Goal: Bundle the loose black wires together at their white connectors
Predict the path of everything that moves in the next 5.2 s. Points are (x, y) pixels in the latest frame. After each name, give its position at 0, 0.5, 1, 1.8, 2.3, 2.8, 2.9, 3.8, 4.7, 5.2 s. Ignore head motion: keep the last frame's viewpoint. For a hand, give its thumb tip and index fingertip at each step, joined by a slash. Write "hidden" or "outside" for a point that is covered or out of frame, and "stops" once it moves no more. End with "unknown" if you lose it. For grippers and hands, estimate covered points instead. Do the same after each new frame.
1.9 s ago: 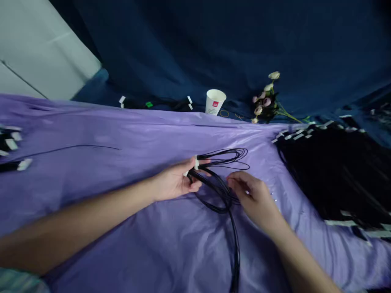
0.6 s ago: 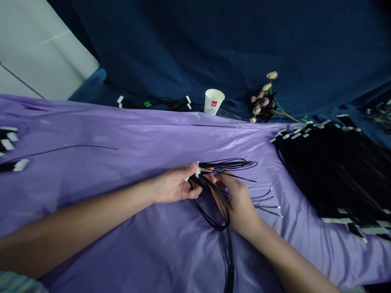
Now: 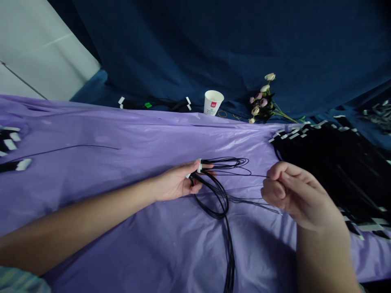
left hand: (202, 162)/(212, 168) (204, 161)/(214, 172) (205, 160)/(210, 170) (205, 163)/(214, 173) (206, 166)/(211, 174) (207, 167)/(206, 175) (207, 167)/(209, 175) (209, 172)/(211, 181) (203, 161)/(211, 167) (200, 158)/(211, 162)
right hand: (281, 174)/(273, 179) (309, 176)/(285, 182) (241, 195)/(238, 193) (230, 182)/(227, 186) (231, 180)/(228, 184) (228, 183)/(225, 187) (228, 183)/(226, 187) (220, 179)/(216, 181) (234, 172)/(242, 170) (212, 184)/(209, 182)

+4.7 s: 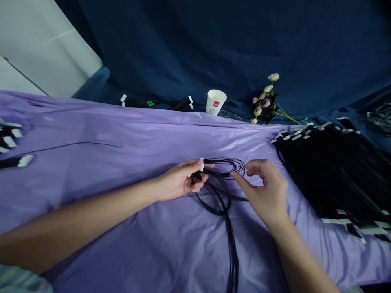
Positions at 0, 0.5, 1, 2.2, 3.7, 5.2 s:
black wire bundle with white connectors: (218, 178) (218, 179) (218, 180) (220, 180) (220, 181) (219, 188)
left hand: (205, 161)/(214, 166) (203, 157)/(214, 162) (202, 158)/(213, 165) (204, 158)/(214, 166) (206, 161)/(214, 170) (209, 173)/(211, 182)
right hand: (237, 172)/(245, 170) (214, 184)/(212, 181) (212, 182)/(212, 187) (281, 160)/(272, 159) (234, 183)/(233, 187) (218, 180)/(216, 178)

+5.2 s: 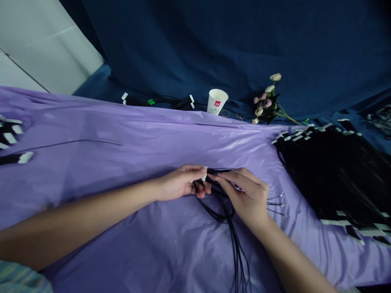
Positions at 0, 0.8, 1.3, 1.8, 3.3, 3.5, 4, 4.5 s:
black wire bundle with white connectors: (219, 188) (218, 176) (217, 184) (217, 184) (217, 180) (217, 181) (219, 182) (220, 183)
left hand: (210, 172)/(211, 181) (201, 157)/(211, 165) (201, 165)/(213, 175) (201, 162)/(213, 172) (204, 160)/(213, 169) (206, 161)/(214, 170) (207, 163)/(214, 172) (210, 166)/(218, 174)
right hand: (219, 179)/(216, 177) (231, 174)/(231, 185) (209, 184)/(208, 188) (213, 182)/(210, 185) (272, 176)/(260, 176) (242, 182)/(241, 180) (238, 182)/(238, 186) (233, 177)/(232, 181)

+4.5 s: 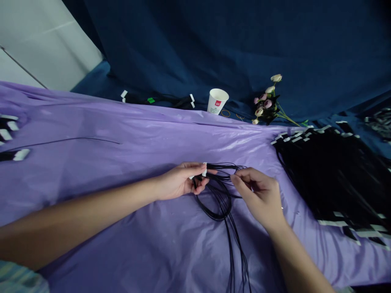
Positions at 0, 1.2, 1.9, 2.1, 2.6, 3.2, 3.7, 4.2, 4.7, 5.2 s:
left hand: (210, 166)/(217, 174) (203, 159)/(212, 167) (205, 159)/(213, 167) (205, 159)/(212, 166) (206, 161)/(215, 168) (205, 160)/(213, 168) (204, 161)/(213, 170) (203, 161)/(213, 170) (203, 161)/(212, 167) (207, 163)/(211, 168)
right hand: (233, 177)/(232, 181) (237, 179)/(235, 178) (213, 189)/(215, 193) (216, 187)/(217, 190) (232, 178)/(229, 177) (269, 170)/(260, 168) (247, 181)/(246, 188) (235, 182)/(241, 195) (231, 188)/(236, 201) (228, 198)/(229, 207)

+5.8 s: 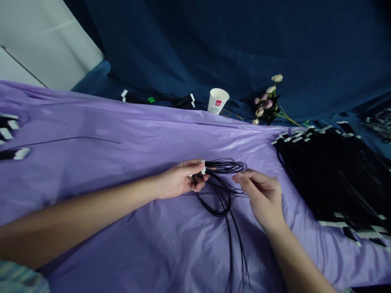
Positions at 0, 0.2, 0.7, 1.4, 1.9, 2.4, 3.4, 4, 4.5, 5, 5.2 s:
black wire bundle with white connectors: (219, 180) (219, 180) (220, 184) (221, 186) (220, 188) (219, 178) (218, 178) (218, 179) (217, 187) stops
left hand: (208, 166)/(207, 169) (208, 166)/(210, 170) (209, 169)/(214, 177) (211, 172)/(203, 180) (210, 174)/(202, 183) (205, 163)/(211, 170) (201, 160)/(212, 166) (200, 160)/(212, 167) (201, 168)/(215, 185) stops
right hand: (237, 175)/(233, 183) (236, 175)/(231, 171) (228, 180)/(223, 178) (226, 177)/(223, 182) (222, 181)/(219, 179) (237, 175)/(241, 175) (210, 181)/(209, 186) (211, 186)/(208, 187) (203, 186)/(204, 194) (210, 187)/(203, 183) (207, 191)/(200, 184)

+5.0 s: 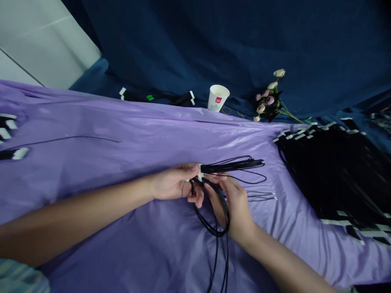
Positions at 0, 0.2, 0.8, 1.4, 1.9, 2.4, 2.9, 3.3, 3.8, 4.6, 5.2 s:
black wire bundle with white connectors: (217, 186) (217, 186) (219, 186) (219, 182) (220, 177) (219, 179) stops
left hand: (202, 167)/(216, 187) (201, 169)/(218, 185) (204, 167)/(217, 180) (204, 163)/(216, 175) (204, 159)/(218, 166) (205, 162)/(217, 168) (205, 162)/(215, 168) (206, 161)/(215, 168) (204, 159)/(216, 167) (209, 165)/(216, 174) (207, 163)/(216, 172)
right hand: (210, 185)/(203, 182) (207, 190)/(201, 183) (211, 181)/(206, 186) (234, 181)/(232, 176) (259, 172)/(268, 160) (260, 179)/(261, 175) (241, 179)/(239, 181) (240, 178)/(237, 180) (237, 177)/(234, 178) (225, 173)/(223, 174) (229, 175)/(230, 168)

